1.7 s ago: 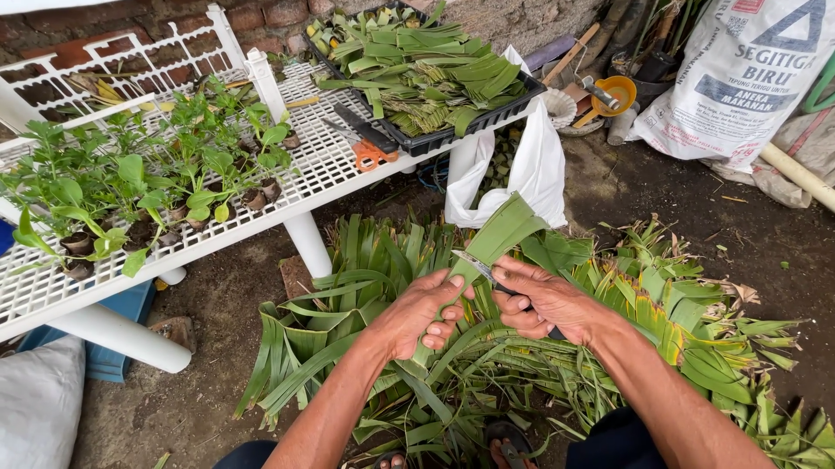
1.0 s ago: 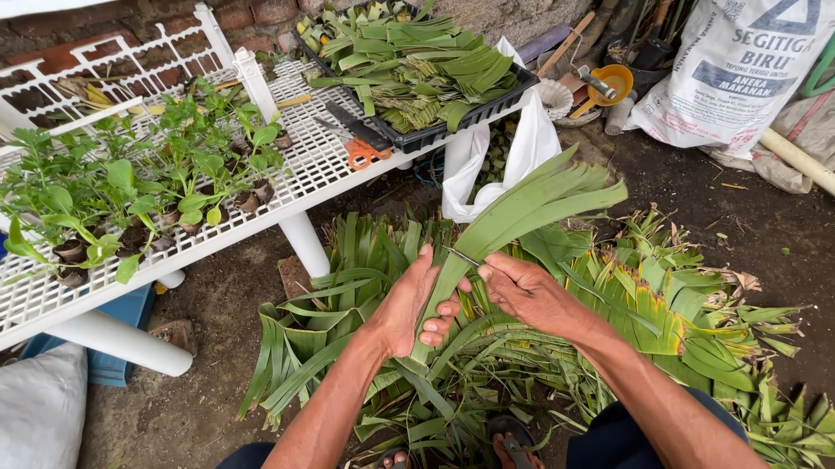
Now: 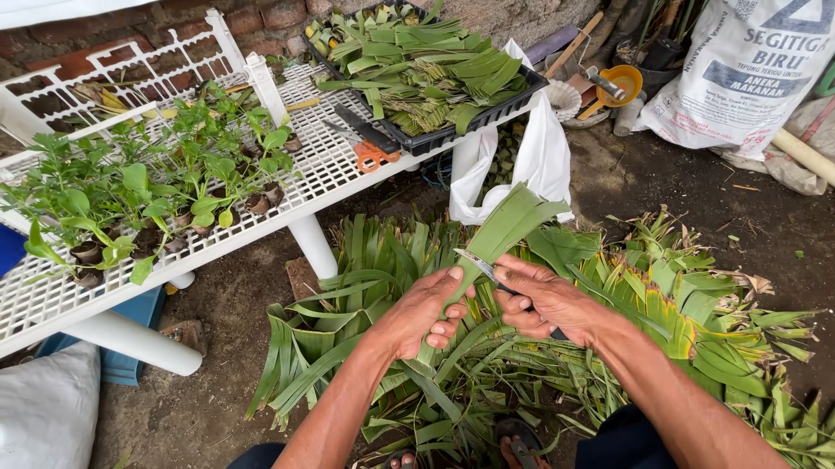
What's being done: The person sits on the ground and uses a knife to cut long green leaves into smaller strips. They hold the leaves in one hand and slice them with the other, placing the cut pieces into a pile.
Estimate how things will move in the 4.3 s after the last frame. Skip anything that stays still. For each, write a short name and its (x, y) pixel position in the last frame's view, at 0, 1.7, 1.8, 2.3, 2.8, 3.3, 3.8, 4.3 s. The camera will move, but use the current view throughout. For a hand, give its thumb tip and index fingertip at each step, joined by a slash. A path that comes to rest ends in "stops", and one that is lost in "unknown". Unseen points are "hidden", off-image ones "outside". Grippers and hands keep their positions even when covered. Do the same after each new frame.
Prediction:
small knife with black handle: (496, 278) hidden hidden (500, 306) (518, 346) (522, 362) (512, 360) (561, 306)
bundle of green leaf strips: (472, 264) (502, 345) (471, 353) (442, 362) (447, 398) (459, 400) (470, 395) (474, 366)
left hand: (459, 270)/(471, 290) (443, 258)/(473, 283) (461, 282)/(463, 297) (469, 329)/(470, 322) (471, 391)/(475, 382) (473, 415)/(474, 409) (483, 416)/(482, 415) (474, 314)/(441, 315)
right hand: (499, 277)/(480, 253) (472, 314)/(460, 250) (489, 292)/(459, 256) (500, 320)/(501, 326) (532, 355)/(526, 365) (532, 368)/(525, 380) (525, 373)/(526, 387) (547, 312)/(534, 305)

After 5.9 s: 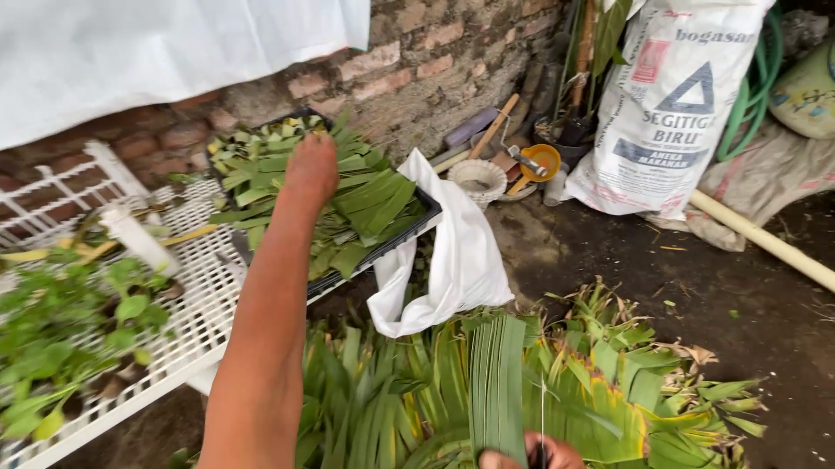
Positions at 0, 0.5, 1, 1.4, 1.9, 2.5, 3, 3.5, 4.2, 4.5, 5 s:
small knife with black handle: hidden (534, 435) outside outside outside outside outside outside outside outside outside
bundle of green leaf strips: hidden (494, 407) outside outside outside outside outside outside outside outside outside
left hand: (325, 167)/(326, 151) (369, 178)/(363, 188) outside outside outside outside outside outside outside outside outside

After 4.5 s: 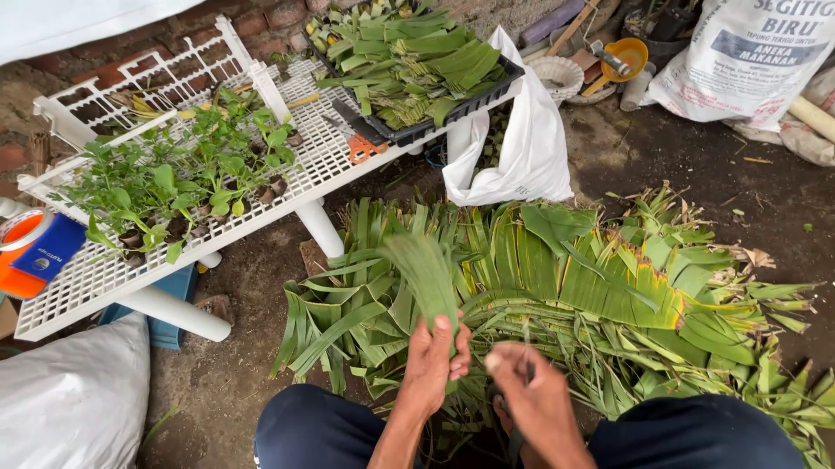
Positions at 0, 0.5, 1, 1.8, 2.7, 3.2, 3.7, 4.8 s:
small knife with black handle: (528, 362) (506, 335) (516, 337) (532, 356) (520, 351) (498, 330) (497, 368) (526, 338)
bundle of green leaf strips: (437, 306) (448, 308) (449, 319) (444, 321) (463, 320) (469, 320) (404, 311) (432, 321)
left hand: (437, 315)/(466, 321) (447, 335)/(449, 321) (424, 325)/(464, 333) (422, 319)/(470, 337) (442, 325)/(459, 359) (434, 330)/(489, 358) (375, 311)/(420, 327) (400, 311)/(459, 332)
right hand: (489, 366)/(488, 356) (460, 352)/(463, 332) (472, 355)/(492, 355) (487, 375)/(485, 366) (474, 350)/(485, 359) (465, 337)/(496, 347) (464, 375)/(461, 356) (491, 342)/(488, 338)

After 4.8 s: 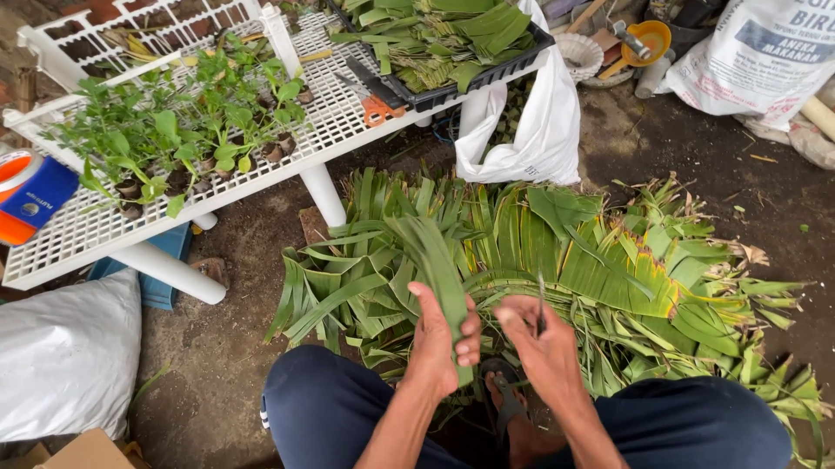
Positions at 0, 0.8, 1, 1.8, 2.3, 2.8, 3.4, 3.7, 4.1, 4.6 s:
small knife with black handle: (540, 317) (508, 293) (502, 294) (506, 344) (525, 328) (522, 278) (514, 263) (513, 267) (516, 271) (503, 262)
bundle of green leaf strips: (446, 293) (464, 292) (473, 291) (434, 278) (501, 311) (499, 267) (485, 253) (484, 257) (491, 258) (480, 267)
left hand: (415, 281)/(472, 306) (464, 314)/(485, 343) (466, 318)/(493, 349) (434, 268)/(454, 277) (499, 323)/(499, 346) (493, 265)/(508, 285) (455, 227)/(497, 282) (450, 232)/(496, 286) (485, 262)/(500, 287) (452, 235)/(498, 289)
right hand: (505, 318)/(500, 314) (464, 302)/(505, 289) (458, 300)/(499, 291) (504, 332)/(479, 320) (534, 326)/(527, 323) (529, 273)/(522, 268) (519, 258)/(507, 252) (519, 262)/(502, 255) (521, 265)/(509, 258) (517, 273)/(497, 261)

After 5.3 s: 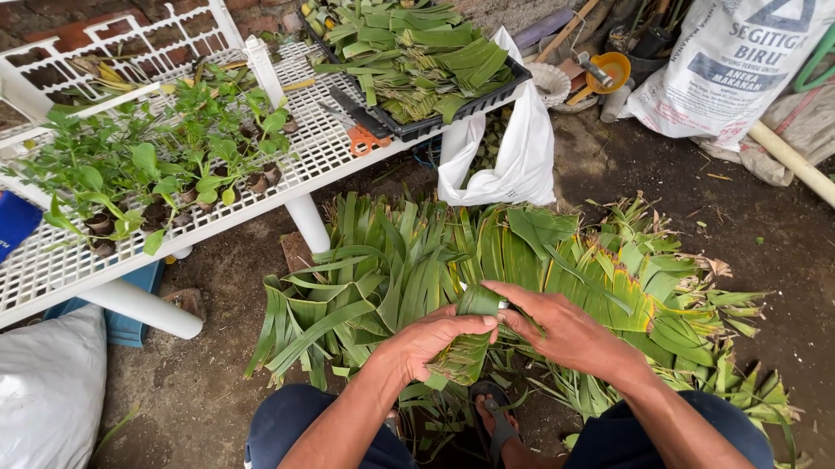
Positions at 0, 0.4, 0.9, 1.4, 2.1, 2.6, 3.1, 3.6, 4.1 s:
small knife with black handle: (505, 305) (501, 304) (500, 304) (499, 306) (509, 303) (505, 312) (514, 316) (558, 294) (470, 298)
bundle of green leaf strips: (472, 323) (472, 322) (464, 323) (465, 323) (477, 329) (479, 339) (479, 349) (458, 305) (453, 299)
left hand: (497, 322)/(487, 337) (494, 317)/(495, 327) (485, 307)/(486, 314) (484, 310)/(489, 323) (500, 327)/(499, 326) (502, 347)/(497, 356) (499, 371)/(492, 378) (468, 282)/(481, 296) (458, 282)/(473, 286)
right hand: (502, 321)/(480, 281) (507, 310)/(497, 301) (500, 337)/(491, 314) (511, 335)/(505, 301) (526, 319)/(518, 313) (516, 328)/(505, 324) (542, 316)/(532, 320) (545, 300)/(538, 323) (450, 335)/(467, 282)

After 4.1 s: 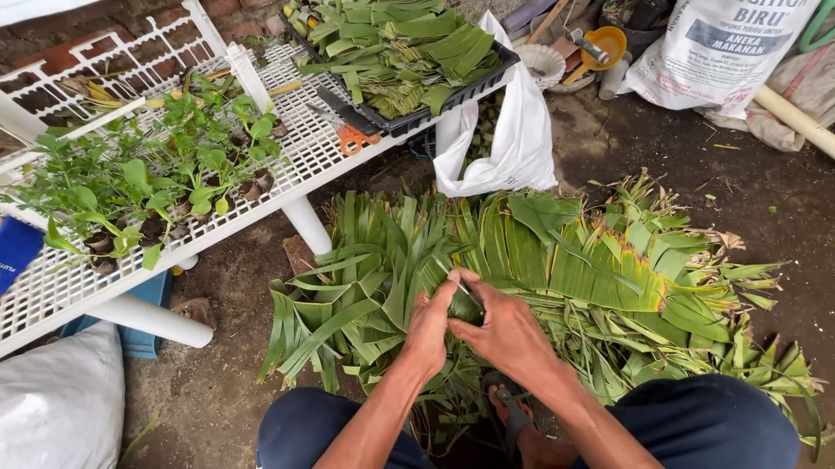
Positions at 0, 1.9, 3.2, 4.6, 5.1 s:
small knife with black handle: (467, 290) hidden (558, 318) (527, 342) (571, 312)
bundle of green leaf strips: (450, 293) hidden (516, 355) (489, 323) (478, 316)
left hand: (455, 275)/(471, 279) (472, 45)/(440, 30) (513, 333)/(532, 319) (488, 326)/(499, 301) (484, 318)/(491, 292)

